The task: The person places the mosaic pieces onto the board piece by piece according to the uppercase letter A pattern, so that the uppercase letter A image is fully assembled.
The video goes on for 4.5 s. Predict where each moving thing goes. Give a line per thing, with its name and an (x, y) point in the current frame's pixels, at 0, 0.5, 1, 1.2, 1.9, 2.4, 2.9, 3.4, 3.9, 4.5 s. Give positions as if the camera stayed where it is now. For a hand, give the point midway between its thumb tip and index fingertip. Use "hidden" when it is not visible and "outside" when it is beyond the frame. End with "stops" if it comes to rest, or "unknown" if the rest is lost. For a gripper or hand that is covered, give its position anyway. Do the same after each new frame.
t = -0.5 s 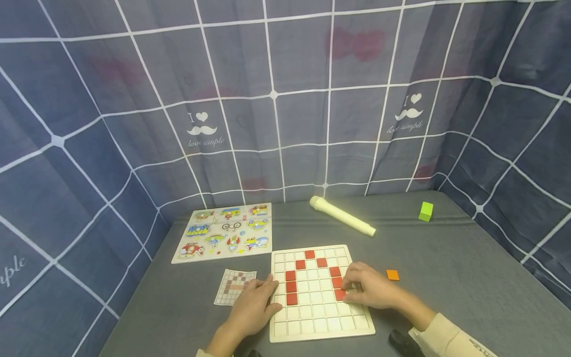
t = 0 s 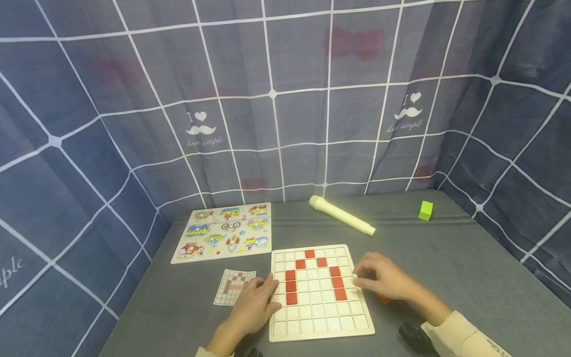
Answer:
orange square mosaic tile: (392, 274) (392, 274) (393, 276) (393, 276) (376, 267) (362, 270) (330, 273) (308, 282) (304, 285) (303, 285)
right hand: (354, 283) (394, 274) (394, 281) (394, 282) (378, 273) (365, 277) (333, 279) (311, 288) (306, 290) (305, 290)

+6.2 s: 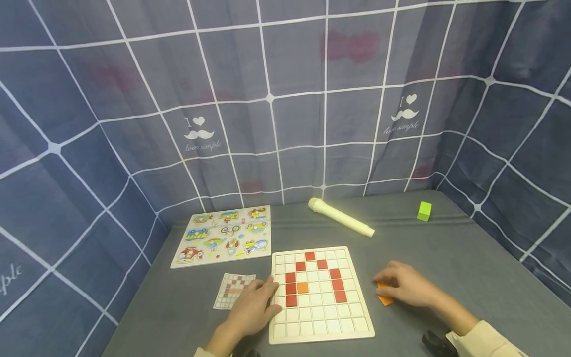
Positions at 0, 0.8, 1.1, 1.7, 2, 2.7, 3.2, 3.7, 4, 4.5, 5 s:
orange square mosaic tile: (382, 285) (385, 282) (386, 283) (386, 283) (383, 280) (339, 275) (317, 285) stops
right hand: (374, 290) (382, 287) (386, 289) (388, 290) (386, 287) (342, 281) (320, 290) (317, 291) stops

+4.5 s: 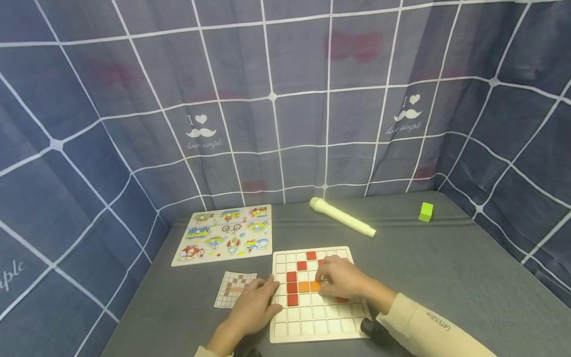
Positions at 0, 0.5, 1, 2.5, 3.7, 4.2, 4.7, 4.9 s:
orange square mosaic tile: (387, 300) (387, 300) (387, 300) (387, 300) (381, 291) (349, 281) (330, 284) (328, 285)
right hand: (317, 291) (316, 292) (317, 288) (389, 304) (383, 299) (352, 286) (332, 290) (331, 291)

